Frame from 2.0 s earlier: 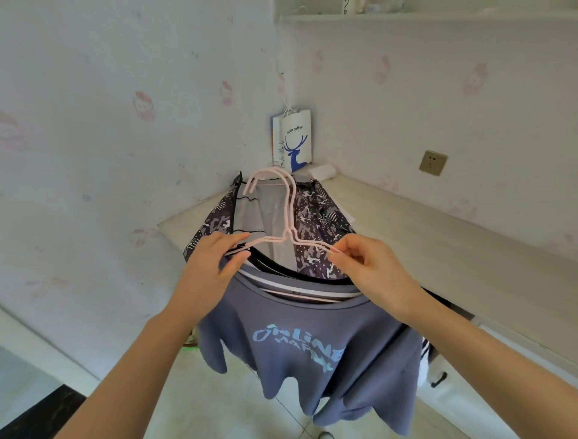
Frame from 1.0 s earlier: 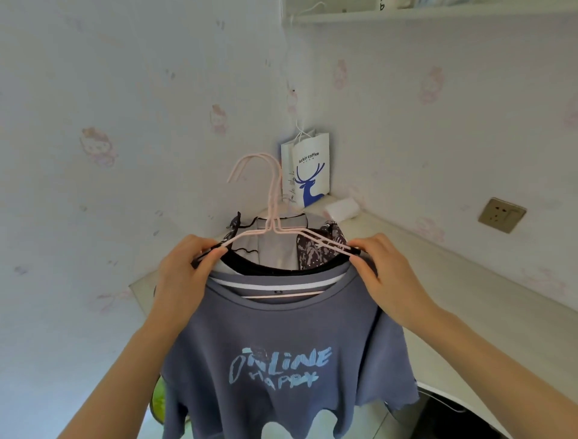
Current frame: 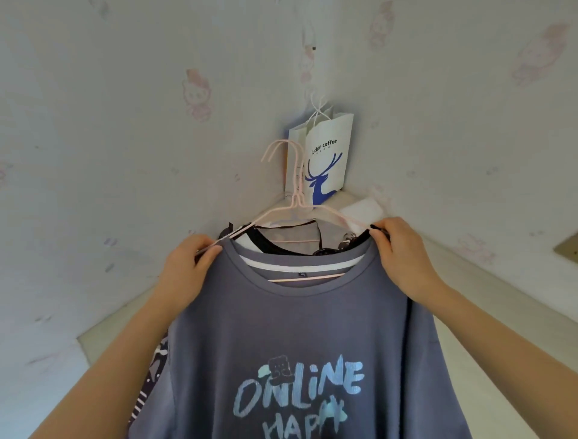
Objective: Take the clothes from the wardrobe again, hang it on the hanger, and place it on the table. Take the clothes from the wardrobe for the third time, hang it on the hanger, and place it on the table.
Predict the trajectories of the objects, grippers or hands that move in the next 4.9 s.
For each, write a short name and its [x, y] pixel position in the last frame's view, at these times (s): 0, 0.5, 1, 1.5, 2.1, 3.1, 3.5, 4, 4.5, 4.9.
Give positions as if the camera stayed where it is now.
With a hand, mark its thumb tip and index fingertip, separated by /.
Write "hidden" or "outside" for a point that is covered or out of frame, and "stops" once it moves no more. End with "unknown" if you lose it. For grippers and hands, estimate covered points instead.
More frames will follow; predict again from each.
grey printed T-shirt bunch on pink hangers: [298, 380] [296, 298] [294, 304] [295, 308] [297, 315] [295, 347] stops
left hand: [217, 245]/[218, 251] [236, 204]/[233, 211] [235, 224]/[231, 227] [242, 228]/[237, 234] [256, 244]/[249, 231] [275, 374]/[271, 342] outside/[324, 410] outside unknown
right hand: [374, 229]/[370, 234] [341, 193]/[338, 200] [332, 211]/[330, 217] [331, 221]/[330, 225] [329, 233]/[331, 221] [345, 391]/[355, 361] outside outside unknown

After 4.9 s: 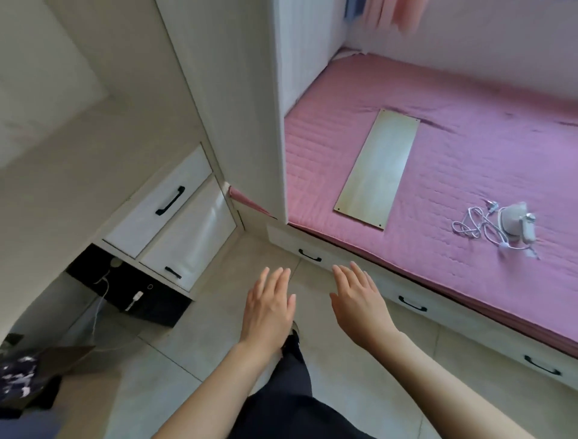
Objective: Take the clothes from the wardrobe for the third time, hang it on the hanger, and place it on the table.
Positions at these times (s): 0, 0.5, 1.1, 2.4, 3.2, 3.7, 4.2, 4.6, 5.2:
black drawstring trousers on blue hanger: hidden hidden [195, 28] [195, 28] [195, 28] [202, 36] [199, 44] [192, 33] [191, 26]
left hand: [291, 295]/[285, 270] [327, 206]/[324, 187] [329, 137]/[325, 122] outside outside outside outside outside outside
right hand: [335, 299]/[340, 271] [365, 228]/[370, 209] [359, 144]/[362, 131] outside outside outside outside outside outside

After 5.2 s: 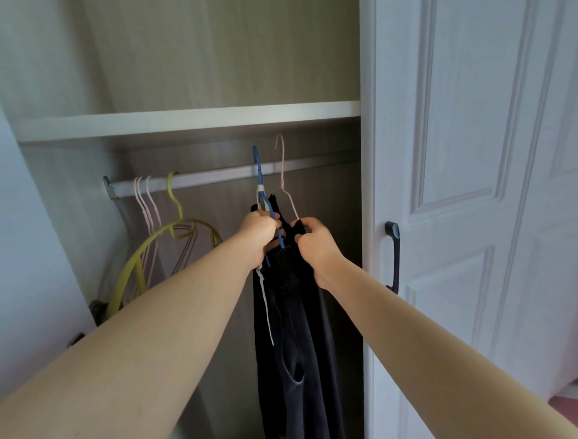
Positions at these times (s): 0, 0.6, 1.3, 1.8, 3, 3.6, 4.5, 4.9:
black drawstring trousers on blue hanger: [289, 344] [283, 352] outside outside hidden hidden hidden hidden
black top on pink hanger: [323, 335] [330, 357] outside hidden hidden hidden hidden hidden
left hand: [276, 224]/[279, 217] [267, 210]/[271, 206] [304, 272]/[307, 248] outside/[350, 424] unknown
right hand: [302, 235]/[291, 224] [311, 261]/[298, 245] [365, 309]/[345, 289] outside unknown

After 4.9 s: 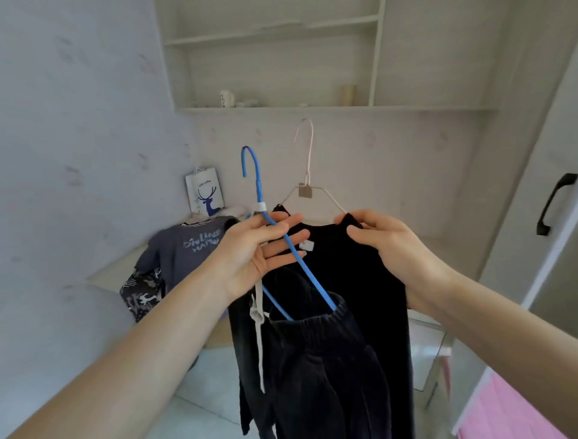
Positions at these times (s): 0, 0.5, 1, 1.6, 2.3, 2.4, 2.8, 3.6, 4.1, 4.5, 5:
black drawstring trousers on blue hanger: [321, 385] [256, 332] [264, 295] [269, 269] [213, 250] [204, 248] [190, 245] [193, 212] [203, 236] [206, 245] [201, 246]
black top on pink hanger: [370, 312] [252, 260] [260, 248] [250, 230] [209, 208] [203, 205] [194, 203] [193, 170] [201, 199] [203, 211] [199, 206]
left hand: [287, 227]/[292, 217] [242, 215]/[246, 205] [249, 217]/[246, 214] [231, 217]/[232, 213] [173, 202]/[171, 212] [166, 199]/[164, 207] [157, 194]/[155, 201] [162, 158]/[159, 164] [174, 194]/[170, 199] [171, 215]/[171, 219] [167, 209]/[162, 211]
right hand: [346, 228]/[332, 223] [269, 248]/[257, 241] [257, 224]/[252, 222] [242, 219]/[245, 222] [212, 194]/[213, 195] [206, 189]/[210, 192] [212, 195]/[211, 190] [212, 161]/[208, 158] [216, 191]/[215, 191] [219, 203]/[218, 202] [216, 195]/[213, 195]

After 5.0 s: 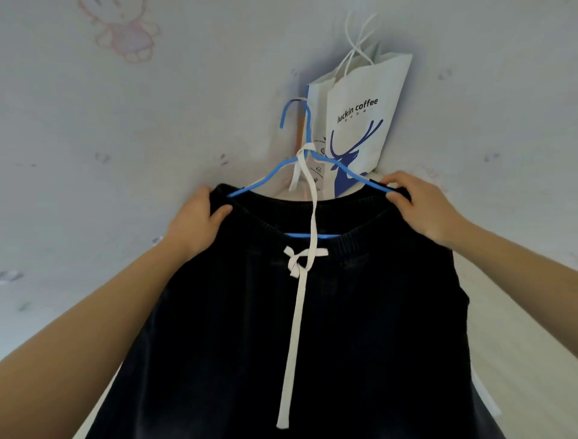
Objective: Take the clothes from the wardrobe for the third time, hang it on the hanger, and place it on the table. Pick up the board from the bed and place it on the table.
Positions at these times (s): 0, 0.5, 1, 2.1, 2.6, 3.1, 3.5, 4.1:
black drawstring trousers on blue hanger: [298, 344] [303, 336] [301, 344] [272, 424] stops
black top on pink hanger: [325, 217] [319, 235] [321, 240] hidden hidden hidden hidden hidden
left hand: [228, 205]/[215, 200] [241, 225]/[229, 220] [245, 232]/[230, 212] outside/[279, 435] outside unknown
right hand: [391, 192]/[380, 182] [364, 220]/[359, 214] [365, 228]/[362, 221] outside outside unknown

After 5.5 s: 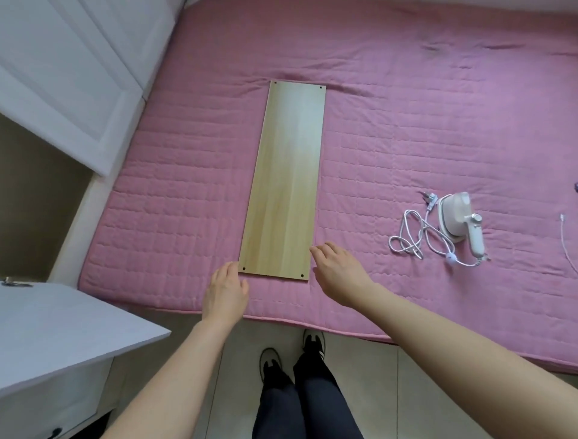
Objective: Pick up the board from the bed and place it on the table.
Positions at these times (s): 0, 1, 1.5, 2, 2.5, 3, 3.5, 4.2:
wooden board: [286, 177] [287, 176] [284, 204] [280, 231] [281, 233] [273, 280] [270, 277] [292, 285]
left hand: [242, 278]/[235, 262] [254, 244]/[240, 231] [248, 277]/[234, 268] [243, 288]/[230, 283] [254, 248]/[239, 242] [237, 290]/[225, 287] [242, 288]/[232, 287] [279, 299]/[275, 294]
right hand: [318, 268]/[316, 253] [301, 230]/[307, 230] [302, 268]/[306, 271] [308, 271]/[307, 273] [305, 241]/[306, 241] [299, 286]/[300, 288] [304, 275]/[302, 275] [295, 250]/[287, 254]

